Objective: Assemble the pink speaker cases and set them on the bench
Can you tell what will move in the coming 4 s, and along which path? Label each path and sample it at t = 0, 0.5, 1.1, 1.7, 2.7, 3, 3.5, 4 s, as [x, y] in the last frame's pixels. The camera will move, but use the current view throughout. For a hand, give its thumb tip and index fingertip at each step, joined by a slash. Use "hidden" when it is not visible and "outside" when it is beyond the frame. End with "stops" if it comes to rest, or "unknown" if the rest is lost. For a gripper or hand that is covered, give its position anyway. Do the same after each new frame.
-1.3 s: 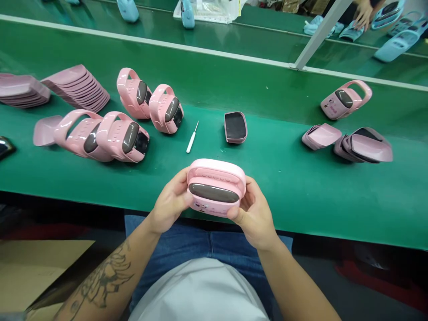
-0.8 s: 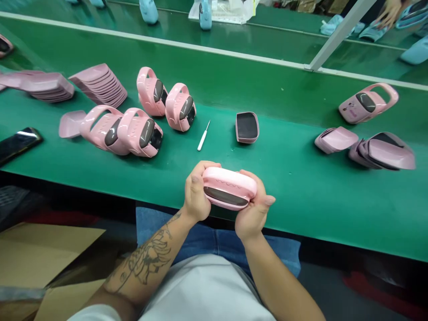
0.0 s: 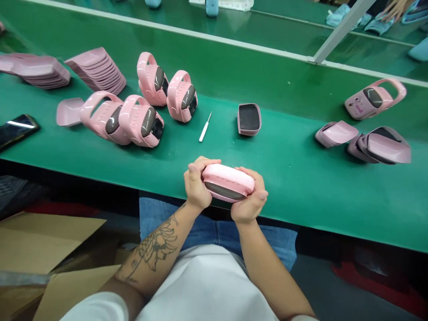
pink speaker case with handle: [227, 183] [250, 180] [218, 188] [202, 169] [203, 169] [185, 157] hidden hidden
left hand: [187, 161]/[220, 166] [235, 202]/[224, 158] [226, 205]/[221, 159] [226, 202]/[222, 163] [223, 185]/[214, 147] [179, 150]/[196, 148] [170, 151]/[201, 147] [171, 170]/[208, 162]
right hand: [262, 190]/[237, 169] [272, 182]/[248, 159] [225, 200]/[219, 163] [220, 195]/[213, 167] [224, 181]/[229, 149] [213, 189]/[236, 148] [209, 202]/[225, 166] [208, 203]/[227, 170]

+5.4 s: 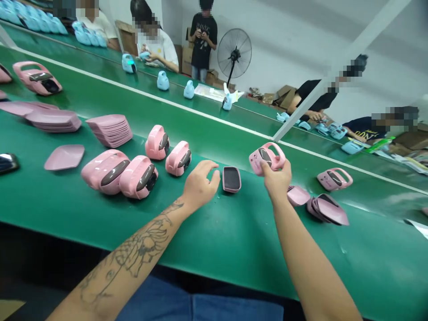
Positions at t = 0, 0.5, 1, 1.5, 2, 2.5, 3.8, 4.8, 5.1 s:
pink speaker case with handle: [266, 159] [264, 157] [282, 165] stops
pink speaker case with handle: [178, 159] [178, 159] [178, 159] [178, 159] [186, 167] [248, 197] [226, 186] [220, 190] [221, 191]
pink cover panel with black lining: [231, 178] [233, 177] [233, 174] [249, 182] [256, 186] [271, 189] [239, 189] [230, 195] [230, 195]
left hand: [218, 172]/[220, 169] [237, 192]/[237, 192] [237, 180]/[239, 182] [254, 189]/[253, 182] [180, 160]/[184, 150] [234, 197]/[234, 180] [225, 192]/[222, 164] [231, 196]/[222, 170] [231, 197]/[223, 171]
right hand: [260, 162]/[271, 160] [260, 162]/[275, 157] [237, 185]/[241, 175] [241, 189]/[253, 173] [283, 186]/[255, 174] [291, 194]/[265, 184] [228, 204]/[243, 171] [219, 212]/[239, 174] [218, 211]/[239, 174]

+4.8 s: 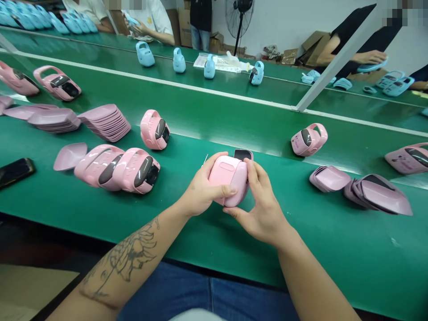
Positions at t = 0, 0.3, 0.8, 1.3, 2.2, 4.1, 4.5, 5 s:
pink speaker case with handle: [226, 180] [227, 181] [227, 179] [226, 180] [226, 182] [228, 176] [245, 221] [234, 236]
pink cover panel with black lining: [239, 185] [238, 186] [238, 183] [237, 185] [237, 187] [233, 185] [241, 242] [230, 255]
left hand: [238, 189]/[227, 155] [239, 190]/[228, 156] [241, 189]/[229, 156] [239, 186]/[228, 156] [241, 192]/[230, 158] [208, 191]/[208, 143] [231, 236]/[236, 195] [217, 245]/[221, 210]
right hand: [226, 206]/[248, 159] [225, 204]/[248, 159] [225, 202]/[248, 160] [225, 203]/[246, 162] [227, 204]/[247, 167] [270, 181]/[236, 165] [268, 229]/[253, 197] [238, 256]/[239, 217]

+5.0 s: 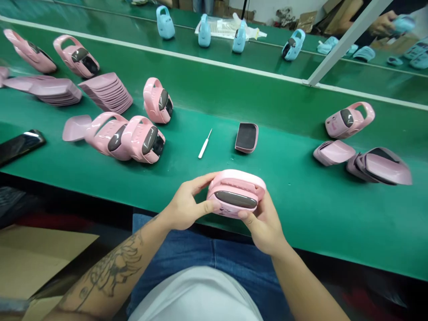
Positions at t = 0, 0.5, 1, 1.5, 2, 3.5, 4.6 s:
pink speaker case with handle: [235, 194] [219, 203] [225, 202] [245, 207] [238, 203] [295, 98] [345, 85]
pink cover panel with black lining: [232, 210] [216, 217] [222, 217] [244, 223] [235, 212] [279, 112] [327, 95]
pink cover panel with black lining: [246, 136] [246, 136] [246, 136] [246, 136] [246, 136] [246, 136] [247, 128]
left hand: [221, 199]/[224, 175] [189, 175]/[217, 183] [192, 175]/[220, 183] [255, 240]/[239, 183] [221, 185]/[226, 178] [219, 130]/[212, 109] [243, 139]/[245, 144]
right hand: [239, 208]/[241, 181] [249, 214]/[236, 188] [279, 198]/[242, 187] [281, 196]/[248, 180] [278, 194]/[243, 178] [286, 113]/[308, 103] [248, 140]/[252, 130]

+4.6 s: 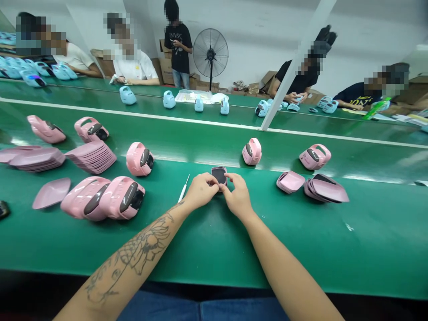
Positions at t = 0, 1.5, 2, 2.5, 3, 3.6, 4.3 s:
pink speaker case with handle: [123, 198] [118, 201] [163, 243] [193, 253] [180, 254] [189, 258] [189, 273]
pink cover panel with black lining: [219, 175] [247, 184] [240, 204] [235, 226] [235, 232] [210, 256] [204, 275]
left hand: [217, 185]/[219, 188] [108, 218]/[125, 181] [139, 231]/[162, 206] [159, 236]/[167, 216] [193, 274]/[170, 219] [205, 291]/[178, 223] [196, 280]/[188, 239]
right hand: [221, 185]/[223, 176] [274, 176]/[236, 171] [272, 200]/[229, 185] [265, 225]/[230, 207] [262, 226]/[228, 213] [208, 289]/[210, 223] outside/[210, 241]

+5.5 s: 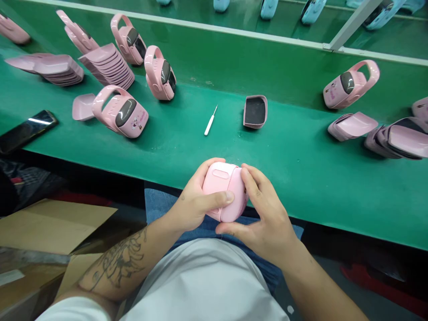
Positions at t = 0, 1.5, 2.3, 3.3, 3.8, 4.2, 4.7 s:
pink speaker case with handle: [221, 191] [225, 201] [230, 188] [227, 202] [232, 164] [241, 173] [247, 180]
pink cover panel with black lining: [235, 195] [238, 208] [241, 193] [241, 210] [240, 175] [234, 192] [240, 202]
left hand: [236, 194]/[224, 165] [246, 209]/[231, 171] [249, 184]/[235, 166] [249, 215]/[232, 174] [231, 198]/[214, 140] [232, 185]/[227, 148] [240, 196]/[228, 155]
right hand: [217, 226]/[242, 168] [219, 242]/[252, 183] [231, 225]/[250, 166] [230, 239]/[249, 189] [265, 180]/[236, 154] [258, 194]/[262, 158] [263, 199]/[260, 164]

